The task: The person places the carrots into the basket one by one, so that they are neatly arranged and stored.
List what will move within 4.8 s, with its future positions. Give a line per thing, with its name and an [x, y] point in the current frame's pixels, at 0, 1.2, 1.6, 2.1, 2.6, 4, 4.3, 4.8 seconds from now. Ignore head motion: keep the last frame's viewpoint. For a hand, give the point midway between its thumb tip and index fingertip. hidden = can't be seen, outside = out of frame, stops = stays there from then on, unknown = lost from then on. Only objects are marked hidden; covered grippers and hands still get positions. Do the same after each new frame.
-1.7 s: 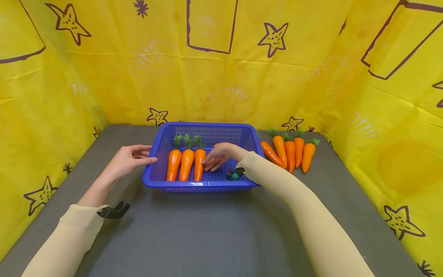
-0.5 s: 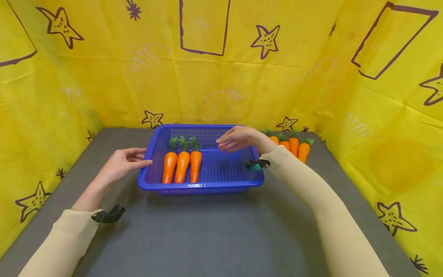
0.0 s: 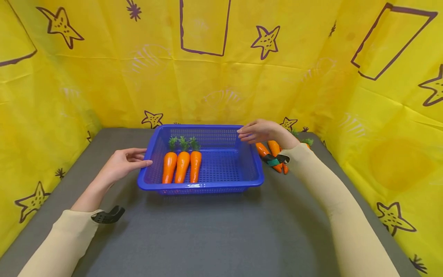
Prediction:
right hand: [237, 132] [284, 138] [297, 143] [306, 152] [304, 155] stops

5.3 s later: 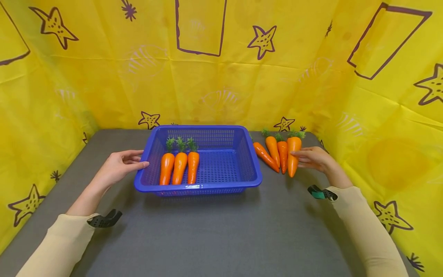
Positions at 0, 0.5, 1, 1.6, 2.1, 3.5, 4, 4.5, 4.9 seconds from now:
light orange toy carrot: [293, 155] [283, 150] [271, 145] [252, 143] [236, 140] [206, 157] [205, 163] stops
right hand: [293, 153] [285, 145] [270, 141] [249, 140] [233, 138] [202, 157] [201, 165] [203, 165] [205, 165]

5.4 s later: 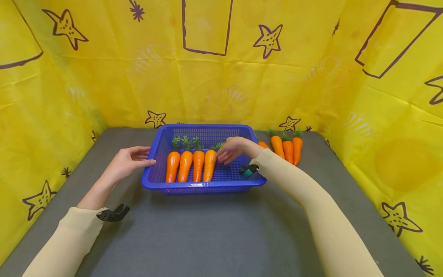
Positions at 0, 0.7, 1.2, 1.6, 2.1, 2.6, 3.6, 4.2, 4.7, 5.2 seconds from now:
right hand: [213, 157] [231, 138] [256, 127] [275, 125] [291, 133] [302, 141] [292, 148] [296, 150] [301, 150] [307, 148]

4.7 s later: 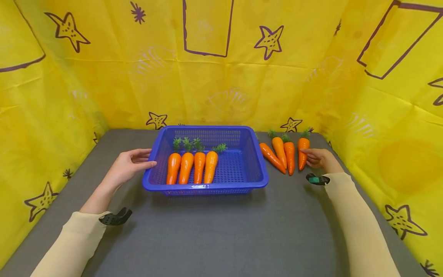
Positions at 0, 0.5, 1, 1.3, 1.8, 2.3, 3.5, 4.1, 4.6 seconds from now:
orange toy carrot: [303, 152] [306, 152] [303, 153] [298, 152] [289, 151] [273, 146] [239, 147] [226, 154] [220, 160]
right hand: [302, 151] [309, 150] [302, 152] [298, 150] [290, 147] [274, 141] [237, 143] [223, 153] [217, 160]

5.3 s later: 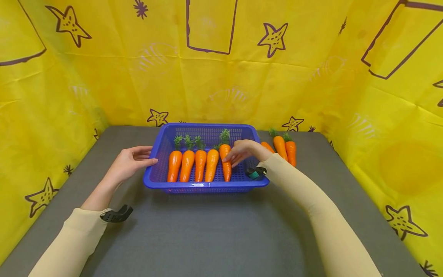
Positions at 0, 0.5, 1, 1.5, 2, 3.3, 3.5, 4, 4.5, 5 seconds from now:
right hand: [223, 161] [223, 162] [224, 162] [225, 159] [230, 146] [279, 131] [286, 134] [299, 143] [293, 149] [291, 150]

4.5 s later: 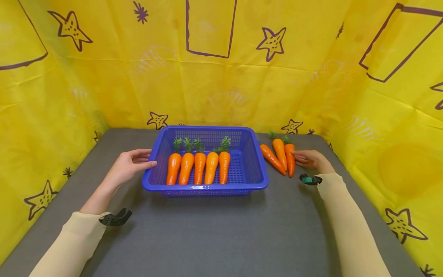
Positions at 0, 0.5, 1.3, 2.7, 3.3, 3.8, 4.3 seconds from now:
dark orange toy carrot: [290, 158] [290, 158] [295, 158] [301, 156] [292, 152] [280, 147] [263, 145]
right hand: [292, 152] [290, 153] [296, 152] [305, 145] [296, 140] [283, 135] [268, 132]

